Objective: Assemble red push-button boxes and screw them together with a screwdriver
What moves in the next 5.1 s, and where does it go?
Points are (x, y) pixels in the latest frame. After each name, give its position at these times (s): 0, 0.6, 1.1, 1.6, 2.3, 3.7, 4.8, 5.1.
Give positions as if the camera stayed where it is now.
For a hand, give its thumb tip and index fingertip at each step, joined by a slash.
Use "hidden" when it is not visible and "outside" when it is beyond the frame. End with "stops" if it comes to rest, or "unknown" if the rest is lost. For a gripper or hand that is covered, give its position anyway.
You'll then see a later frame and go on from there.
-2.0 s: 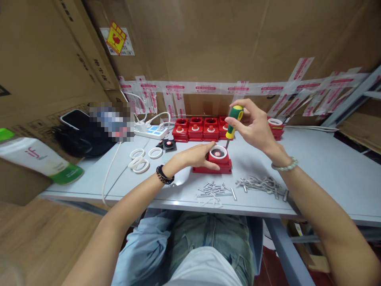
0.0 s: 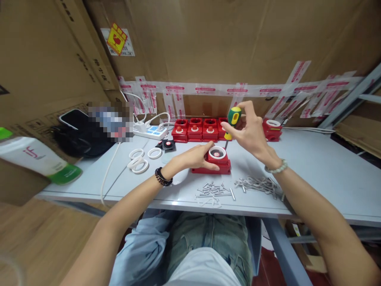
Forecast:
green and yellow screwdriver: (231, 126) (233, 124) (259, 115) (238, 153) (230, 157) (262, 131) (250, 141) (250, 141)
right hand: (222, 124)/(231, 108) (225, 126)/(231, 110) (253, 106)/(271, 100) (229, 148)/(234, 140) (222, 151)/(229, 144) (259, 117)/(270, 115) (248, 132)/(254, 131) (248, 133)/(254, 131)

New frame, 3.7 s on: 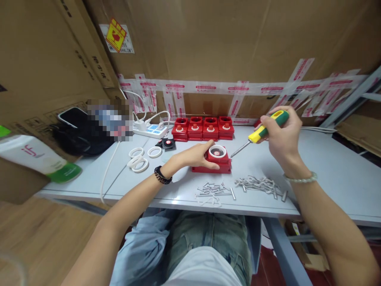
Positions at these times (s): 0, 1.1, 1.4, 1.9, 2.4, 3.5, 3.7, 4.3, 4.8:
green and yellow screwdriver: (264, 130) (251, 140) (251, 140) (252, 139) (251, 139) (231, 136) (235, 135) stops
right hand: (261, 116)/(273, 113) (250, 131)/(255, 130) (250, 132)/(255, 130) (250, 129)/(256, 129) (248, 130)/(257, 124) (224, 131)/(220, 120) (226, 127)/(228, 117) (234, 125)/(229, 111) (230, 130)/(226, 112)

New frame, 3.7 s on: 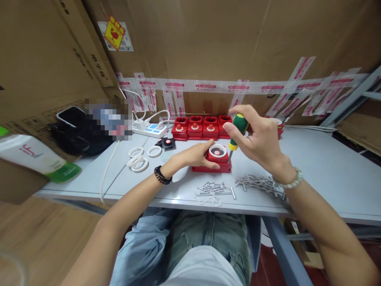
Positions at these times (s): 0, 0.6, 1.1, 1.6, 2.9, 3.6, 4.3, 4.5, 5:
right hand: (227, 126)/(229, 116) (236, 124)/(230, 109) (232, 129)/(228, 111) (232, 129)/(229, 115) (229, 129)/(232, 117) (238, 125)/(232, 113) (232, 133)/(233, 119) (231, 127)/(241, 122) (230, 123)/(241, 125)

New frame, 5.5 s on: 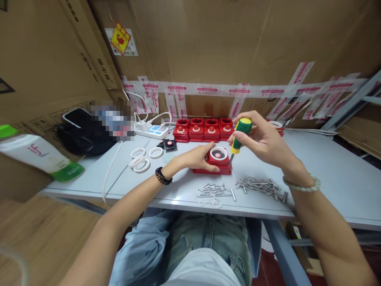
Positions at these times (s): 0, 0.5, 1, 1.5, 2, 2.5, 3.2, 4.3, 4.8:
green and yellow screwdriver: (239, 137) (241, 137) (242, 139) (223, 152) (221, 154) (224, 153) (243, 125) (228, 126) (226, 127)
small silver screw: hidden hidden hidden hidden (207, 182) (206, 182) (209, 152) (204, 150) (203, 151)
left hand: (220, 172)/(218, 154) (214, 172)/(213, 152) (213, 171)/(209, 154) (212, 171)/(211, 152) (210, 171)/(211, 153) (207, 174)/(210, 153) (213, 173)/(212, 156) (213, 175)/(211, 152) (213, 174)/(211, 156)
right hand: (232, 137)/(234, 124) (228, 134)/(238, 124) (232, 135)/(241, 123) (213, 149)/(222, 138) (213, 150)/(220, 139) (216, 150)/(225, 135) (248, 107)/(255, 105) (227, 114)/(237, 111) (225, 117)/(233, 113)

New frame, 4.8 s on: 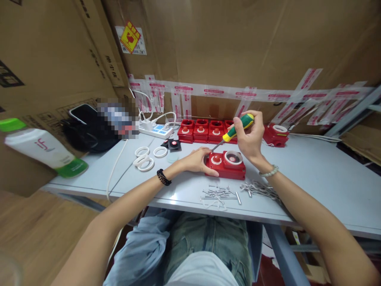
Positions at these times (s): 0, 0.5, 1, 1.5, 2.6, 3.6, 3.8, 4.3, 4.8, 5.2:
green and yellow screwdriver: (235, 130) (234, 131) (233, 131) (218, 128) stops
right hand: (234, 119)/(243, 117) (233, 120)/(242, 118) (232, 119)/(241, 117) (214, 124)/(212, 110) (209, 122)/(210, 113) (212, 120)/(211, 112) (220, 129)/(210, 114) (217, 119)/(216, 117) (219, 119)/(214, 111) (212, 118)/(216, 115)

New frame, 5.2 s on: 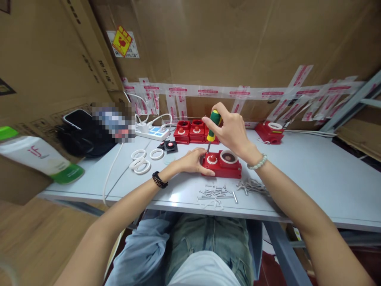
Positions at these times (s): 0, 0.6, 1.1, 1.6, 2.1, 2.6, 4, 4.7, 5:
green and yellow screwdriver: (213, 128) (212, 129) (214, 129) (213, 129) (211, 129) (216, 120) (228, 136) (223, 136) (221, 137)
right hand: (205, 118)/(209, 115) (203, 121)/(208, 116) (205, 121)/(213, 118) (203, 118)/(211, 119) (203, 129)/(207, 120) (208, 115)/(219, 111) (217, 132)/(230, 125) (212, 132)/(224, 125) (212, 133)/(222, 127)

